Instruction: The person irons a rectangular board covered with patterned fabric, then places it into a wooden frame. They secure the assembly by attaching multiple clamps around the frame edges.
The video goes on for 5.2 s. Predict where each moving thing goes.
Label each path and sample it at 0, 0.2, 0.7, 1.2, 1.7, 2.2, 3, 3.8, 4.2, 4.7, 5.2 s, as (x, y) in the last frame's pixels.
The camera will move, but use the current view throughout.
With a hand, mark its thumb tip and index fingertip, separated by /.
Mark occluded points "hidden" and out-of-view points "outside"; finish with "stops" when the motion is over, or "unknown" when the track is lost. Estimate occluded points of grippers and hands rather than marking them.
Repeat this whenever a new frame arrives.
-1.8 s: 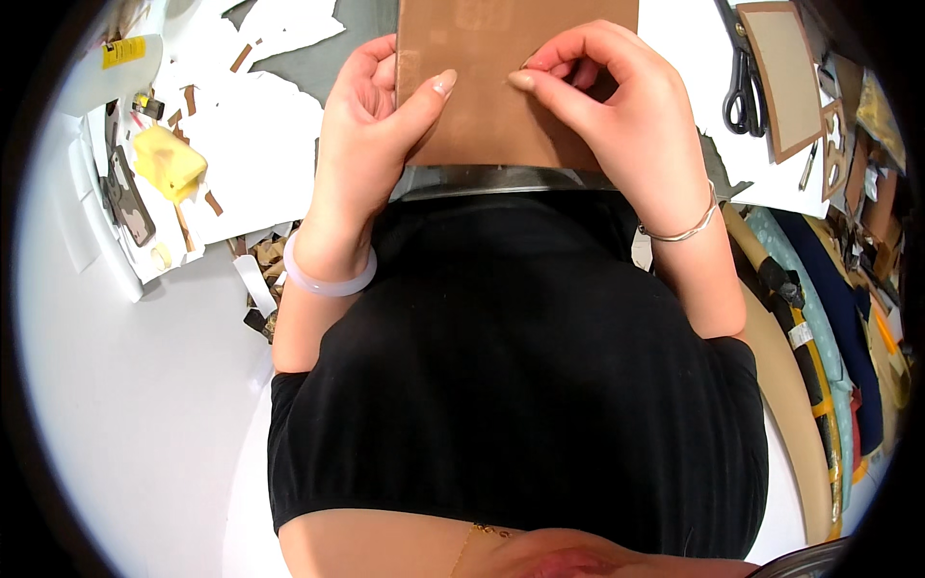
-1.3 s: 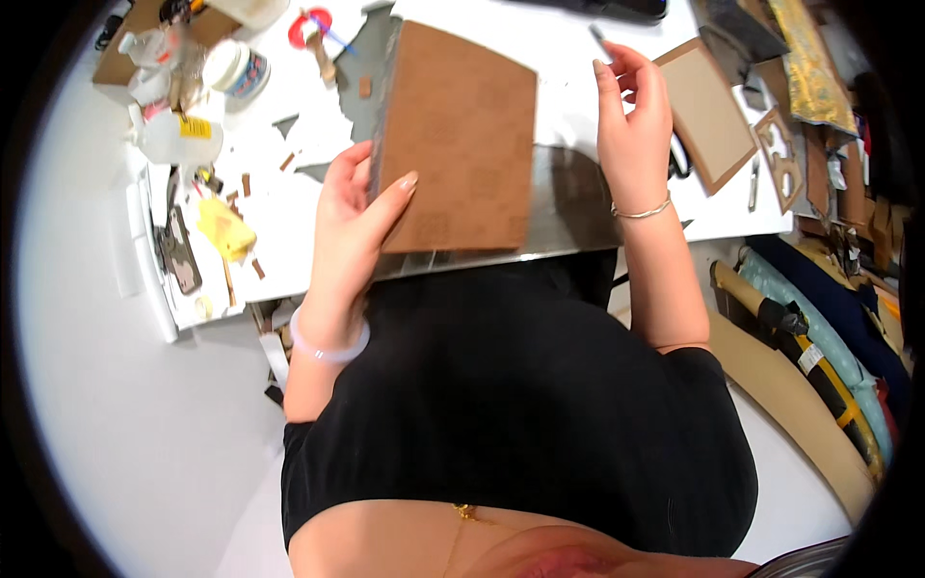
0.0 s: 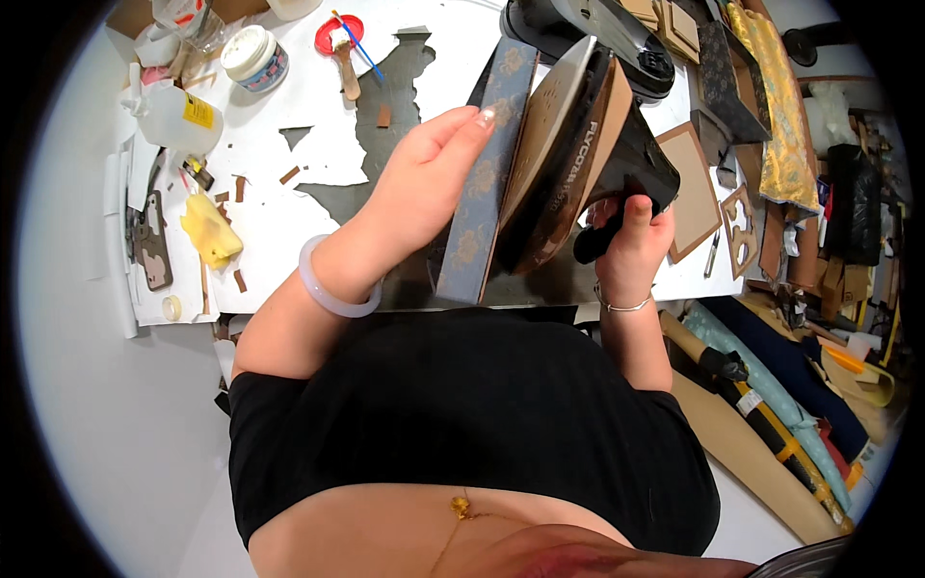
shallow box with blue floral fabric sides and brown base: (483, 173) (489, 175) (493, 175) (489, 176) (491, 179) (486, 174) (485, 170) (489, 184) (484, 168) (488, 180) (493, 198)
black and bronze cordless iron: (585, 156) (593, 161) (621, 156) (624, 151) (620, 147) (599, 134) (595, 104) (616, 81) (608, 92) (579, 150) (593, 192)
left hand: (488, 115)/(499, 145) (495, 122)/(496, 158) (497, 125)/(488, 164) (492, 125)/(491, 157) (490, 129)/(492, 155) (488, 112)/(485, 111) (505, 54)/(503, 87) (506, 52)/(501, 93) (490, 150)/(464, 174) (485, 156)/(496, 180) (490, 152)/(501, 147)
right hand: (642, 197)/(626, 176) (660, 212)/(640, 174) (696, 218)/(651, 175) (699, 215)/(658, 166) (708, 202)/(653, 171) (682, 152)/(642, 152) (667, 121)/(638, 126) (711, 116)/(667, 102) (700, 116)/(654, 111) (653, 177)/(616, 168) (683, 246)/(633, 216)

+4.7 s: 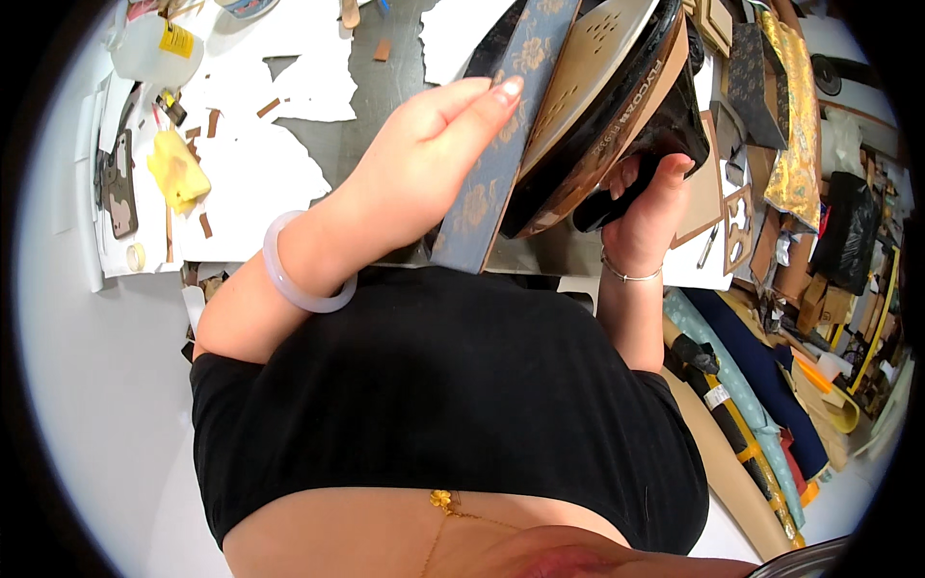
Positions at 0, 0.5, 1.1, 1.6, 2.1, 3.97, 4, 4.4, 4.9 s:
shallow box with blue floral fabric sides and brown base: (503, 127) (505, 149) (508, 132) (514, 129) (392, 103) (419, 119) (422, 119) (423, 114) (480, 159)
black and bronze cordless iron: (607, 113) (630, 156) (656, 159) (682, 153) (747, 12) outside outside (674, 1) (686, 15)
left hand: (504, 99)/(511, 129) (513, 95)/(522, 93) (514, 97)/(524, 109) (522, 99)/(528, 113) (348, 68)/(373, 77) (310, 153)/(383, 113) (312, 155)/(384, 114) (309, 149)/(388, 110) (335, 150)/(416, 122)
right hand: (689, 160)/(642, 141) (713, 242)/(657, 196) (727, 269)/(690, 203) (771, 287)/(724, 198) (803, 50)/(796, 55) outside outside outside (611, 210)/(540, 172)

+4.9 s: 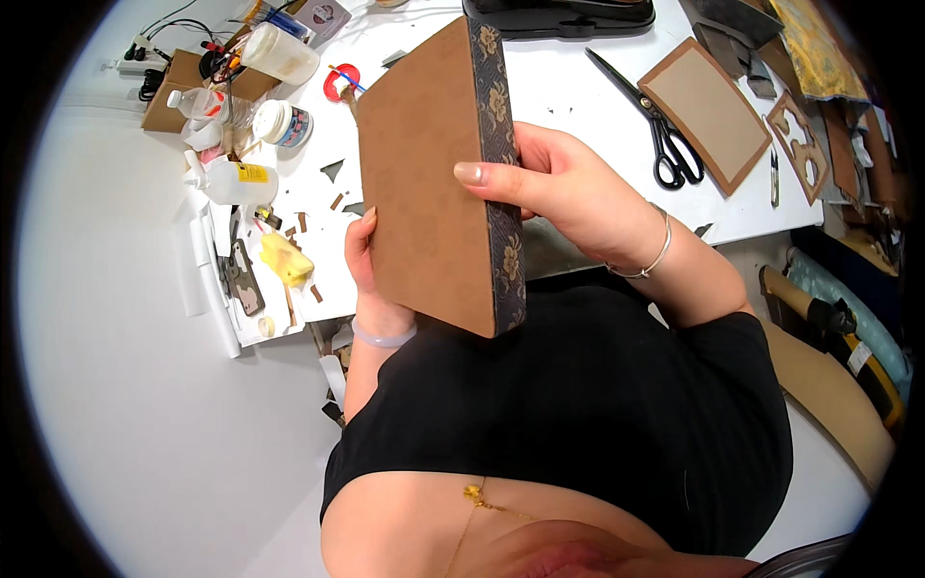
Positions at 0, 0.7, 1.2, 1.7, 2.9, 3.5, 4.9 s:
shallow box with blue floral fabric sides and brown base: (438, 185) (422, 154) (458, 199) (459, 208) (430, 194) (451, 211) (393, 175)
left hand: (367, 215)/(414, 179) (399, 241)/(369, 194) (429, 274)/(363, 227) (448, 266)/(388, 220) (427, 244)/(380, 221) (448, 275)/(396, 243) (384, 136)/(396, 159)
right hand: (461, 172)/(456, 173) (522, 111)/(497, 98) (557, 161)/(530, 112) (529, 202)/(520, 108) (474, 195)/(458, 197) (491, 213)/(475, 227) outside

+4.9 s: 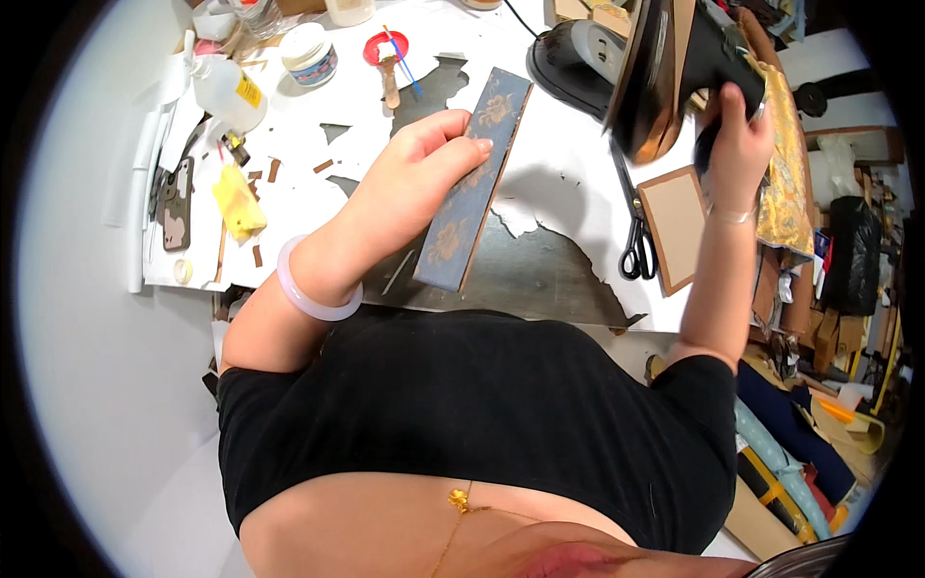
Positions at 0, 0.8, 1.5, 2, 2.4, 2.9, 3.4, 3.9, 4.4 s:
shallow box with blue floral fabric sides and brown base: (471, 181) (487, 200) (491, 206) (497, 206) (503, 202) (488, 195) (500, 198) (492, 197) (483, 189)
black and bronze cordless iron: (672, 75) (611, 155) (632, 165) (631, 164) (637, 163) (604, 186) (610, 207) (624, 188) (623, 157)
left hand: (488, 141)/(482, 167) (510, 111)/(505, 140) (494, 140)/(503, 112) (499, 135)/(507, 103) (518, 118)/(514, 117) (499, 144)/(511, 170) (502, 164)/(508, 143) (504, 148)/(501, 163) (488, 155)/(489, 154)
right hand: (720, 86)/(719, 92) (659, 186)/(642, 182) (686, 203)/(655, 177) (696, 208)/(673, 179) (699, 215)/(660, 179) (648, 234)/(616, 203) (665, 288)/(647, 243) (710, 284)/(677, 213) (703, 212)/(660, 177)

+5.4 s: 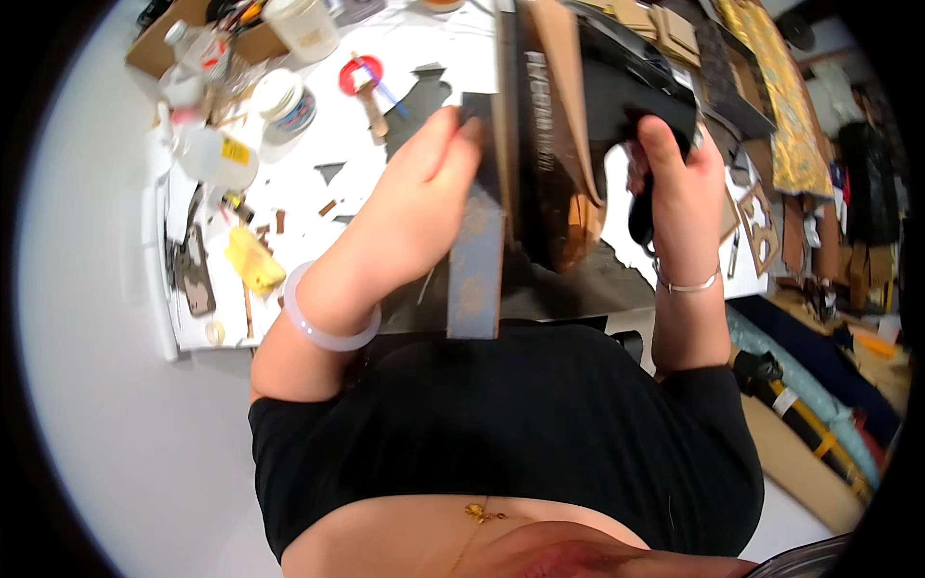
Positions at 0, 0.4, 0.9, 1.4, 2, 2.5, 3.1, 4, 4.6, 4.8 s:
shallow box with blue floral fabric sides and brown base: (476, 220) (443, 213) (429, 201) (422, 109) (711, 13) (861, 418) (832, 447) (863, 219) (860, 196) (848, 190)
black and bronze cordless iron: (578, 123) (643, 53) (597, 11) (610, 36) stops
left hand: (466, 133)/(480, 123) (390, 128)/(416, 133) (385, 197)/(359, 143) (291, 35)/(311, 31) unknown
right hand: (639, 117)/(635, 126) (734, 13)/(728, 27) outside (637, 14)/outside unknown

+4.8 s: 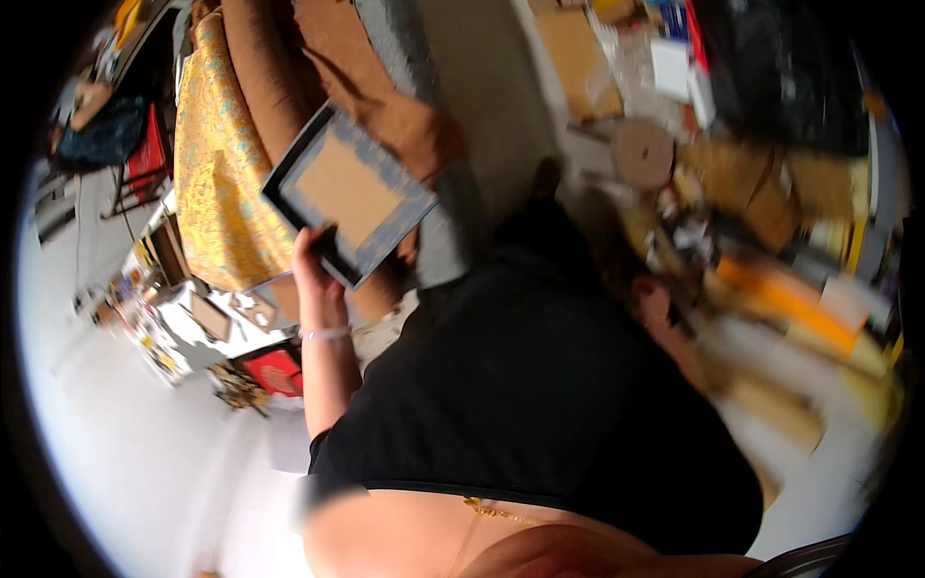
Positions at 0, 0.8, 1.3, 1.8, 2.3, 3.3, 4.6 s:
shallow box with blue floral fabric sides and brown base: (348, 192) (300, 129) outside outside outside outside outside
left hand: (309, 230)/(322, 222) (292, 173)/(295, 154) outside outside outside outside outside
right hand: (638, 289)/(639, 281) (666, 119)/(667, 123) outside outside outside outside outside

